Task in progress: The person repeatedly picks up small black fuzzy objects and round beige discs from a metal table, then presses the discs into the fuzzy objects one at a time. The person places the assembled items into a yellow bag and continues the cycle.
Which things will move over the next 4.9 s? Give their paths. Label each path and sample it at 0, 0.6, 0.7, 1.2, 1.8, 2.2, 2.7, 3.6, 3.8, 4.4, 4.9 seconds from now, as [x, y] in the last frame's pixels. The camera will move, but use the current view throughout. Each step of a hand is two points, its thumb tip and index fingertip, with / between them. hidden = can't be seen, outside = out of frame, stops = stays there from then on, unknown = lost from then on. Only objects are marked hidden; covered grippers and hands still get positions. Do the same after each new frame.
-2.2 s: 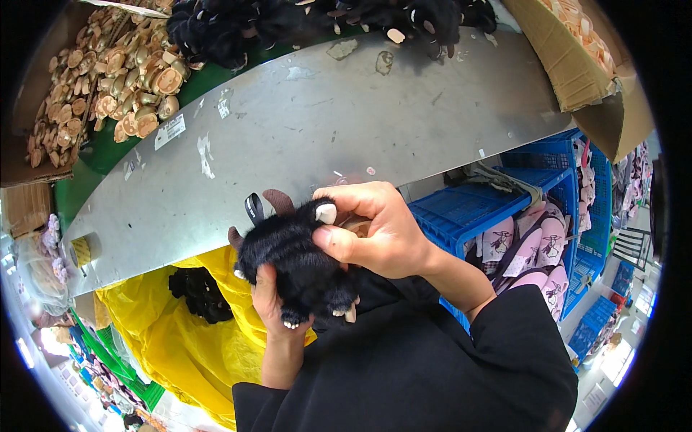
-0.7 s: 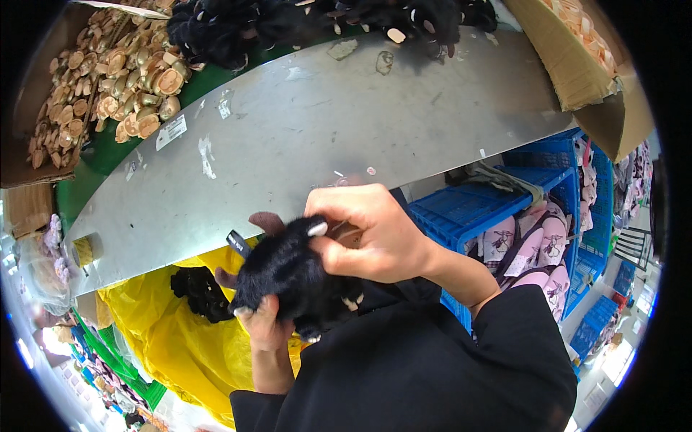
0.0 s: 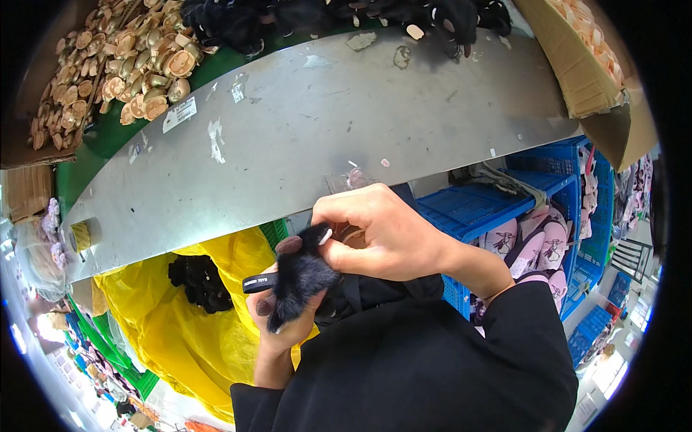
black fuzzy plush toy with brown horns: [299, 276] [271, 247] [271, 246] [272, 251] [274, 253] [271, 255] [263, 245] [298, 261] [294, 259] [314, 255] [286, 245]
round gold and beige domed disc: [348, 234] [370, 230] [364, 236] [337, 237] [331, 232] [330, 237] [299, 245] [329, 222] [329, 229] [330, 205] [326, 237]
left hand: [325, 287]/[305, 256] [288, 256]/[215, 212] [282, 256]/[229, 208] [289, 255]/[246, 209] [275, 250]/[242, 212] [284, 258]/[237, 215] [284, 259]/[269, 230] [273, 275]/[288, 229] [264, 271]/[281, 229] [330, 287]/[315, 237] [297, 259]/[289, 229]
right hand: [328, 250]/[328, 239] [345, 236]/[338, 205] [341, 248]/[330, 228] [318, 247]/[304, 220] [305, 248]/[302, 221] [305, 252]/[301, 221] [279, 261]/[277, 210] [312, 244]/[309, 224] [311, 247]/[309, 226] [308, 220]/[310, 202] [315, 233]/[314, 216]

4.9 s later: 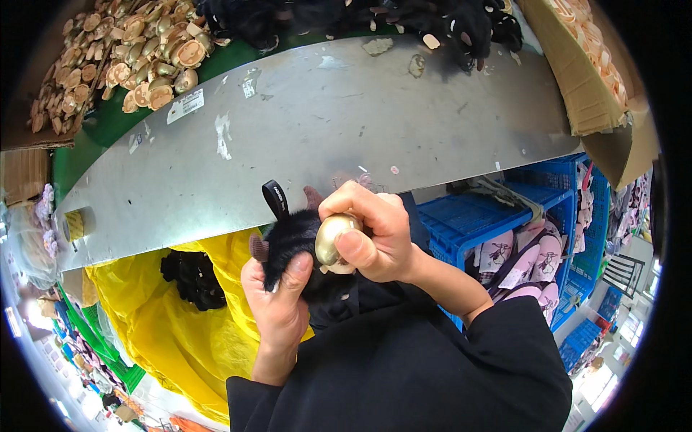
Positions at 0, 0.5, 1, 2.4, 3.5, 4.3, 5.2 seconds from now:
black fuzzy plush toy with brown horns: [296, 248] [309, 265] [307, 247] [304, 226] [310, 256] [316, 277] [312, 323]
round gold and beige domed disc: [337, 242] [331, 232] [346, 235] [322, 218] [339, 266] [339, 296] hidden
left hand: [307, 264]/[299, 232] [328, 295]/[330, 263] [323, 259]/[312, 230] [324, 230]/[310, 220] [314, 275]/[314, 237] [310, 306]/[312, 261] [316, 350]/[289, 311]
right hand: [328, 238]/[325, 220] [327, 224]/[319, 215] [339, 225]/[333, 221] [331, 211]/[323, 187] [349, 291]/[320, 229] [347, 321]/[327, 244] [319, 348]/[315, 320]

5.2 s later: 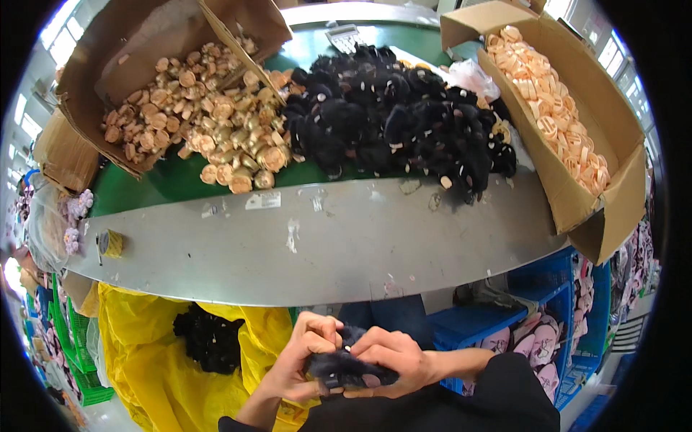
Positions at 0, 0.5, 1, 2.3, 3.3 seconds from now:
black fuzzy plush toy with brown horns: [348, 365] [357, 380] [360, 348] [348, 348] [345, 352]
left hand: [346, 387]/[334, 354] [354, 380]/[342, 368] [369, 349]/[345, 347] [365, 363]/[329, 357] [364, 351]/[329, 334]
right hand: [348, 386]/[352, 361] [365, 390]/[380, 379] [365, 357]/[375, 347] [351, 355]/[360, 354] [352, 350]/[351, 347]

